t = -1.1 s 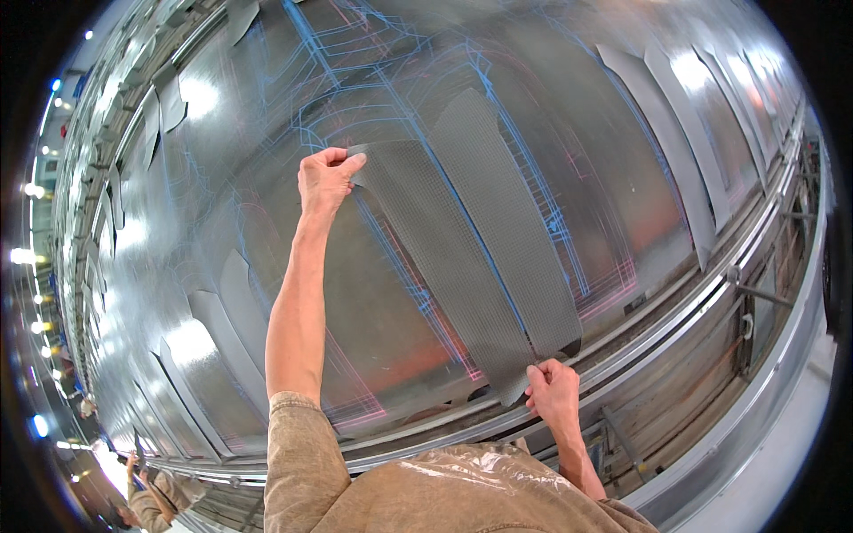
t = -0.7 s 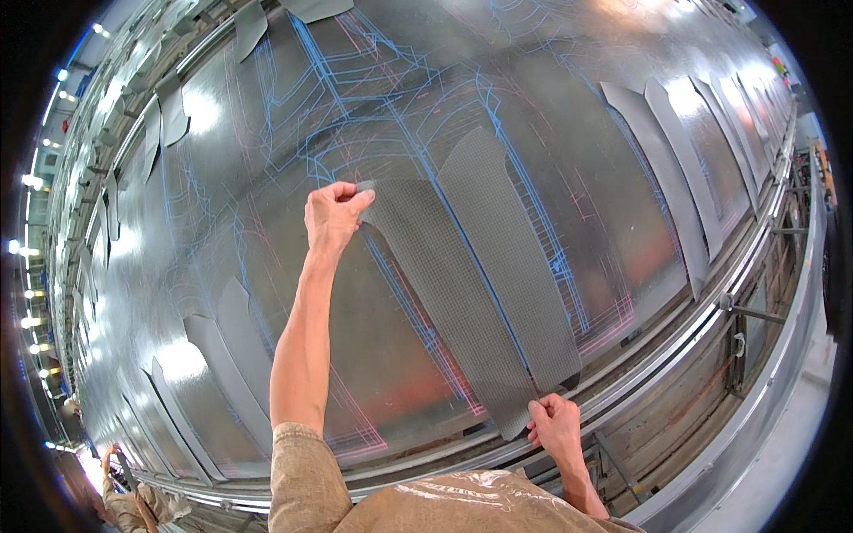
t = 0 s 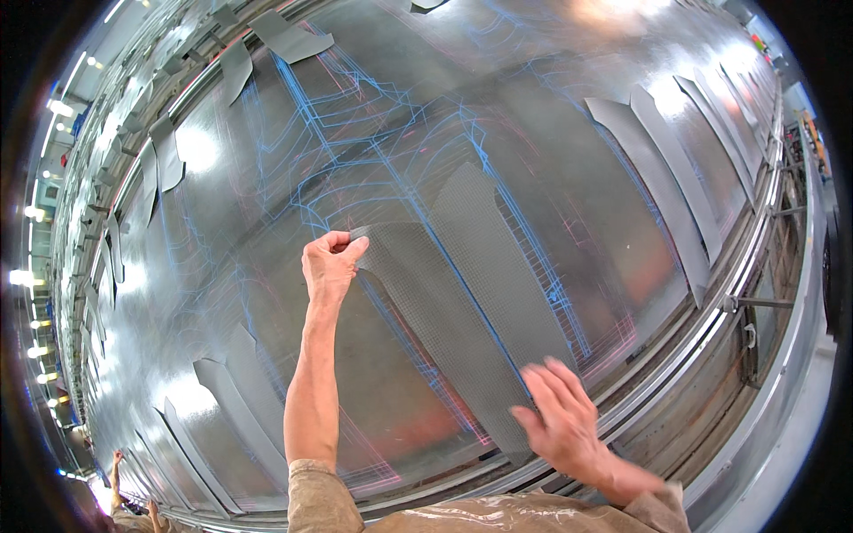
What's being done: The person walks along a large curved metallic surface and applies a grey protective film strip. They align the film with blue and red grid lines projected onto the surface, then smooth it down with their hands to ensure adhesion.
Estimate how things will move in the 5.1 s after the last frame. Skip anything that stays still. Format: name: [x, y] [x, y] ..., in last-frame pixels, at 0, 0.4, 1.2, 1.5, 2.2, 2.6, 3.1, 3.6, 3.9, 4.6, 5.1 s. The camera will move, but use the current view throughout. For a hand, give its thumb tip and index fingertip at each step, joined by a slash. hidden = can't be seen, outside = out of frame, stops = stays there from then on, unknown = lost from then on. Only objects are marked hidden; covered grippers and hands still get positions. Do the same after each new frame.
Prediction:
grey textured film strip: [450, 332] [459, 333] [463, 336] [457, 336] [456, 335] [454, 335] [453, 333] [461, 335] [465, 338] [455, 368] [463, 350]
left hand: [369, 235]/[362, 238] [371, 235]/[363, 237] [371, 233]/[364, 235] [368, 232]/[359, 233] [367, 230]/[357, 229] [363, 233]/[357, 229] [370, 230]/[357, 212] [405, 222]/[393, 218] [404, 225]/[397, 224] [384, 220]/[381, 218] [400, 220]/[393, 220]
right hand: [521, 410]/[534, 375] [427, 316]/[433, 257] [452, 295]/[464, 249] [560, 346]/[567, 327] [546, 440]/[555, 437] [535, 440]/[543, 443] [535, 441]/[543, 438] [535, 437]/[545, 439] [535, 434]/[544, 439] [527, 477]/[537, 476] [539, 443]/[542, 453]

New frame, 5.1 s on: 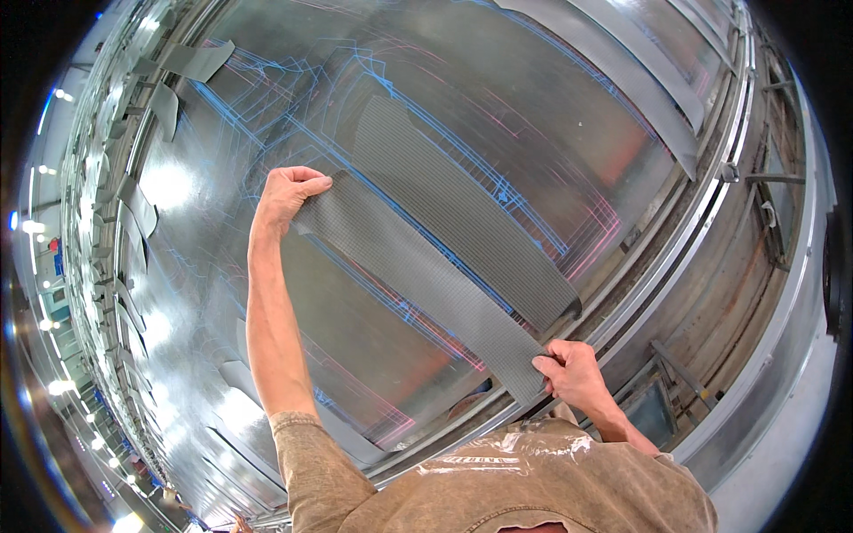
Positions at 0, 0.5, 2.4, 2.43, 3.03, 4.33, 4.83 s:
left hand: [329, 181]/[325, 183] [332, 180]/[325, 182] [330, 178]/[323, 179] [330, 178]/[323, 179] [327, 178]/[320, 178] [335, 190]/[316, 166] [343, 178]/[344, 159]
right hand: [538, 360]/[545, 370] [539, 351]/[545, 366] [533, 351]/[543, 357] [533, 351]/[544, 357] [531, 352]/[542, 357] [533, 345]/[547, 352] [533, 346]/[548, 352]

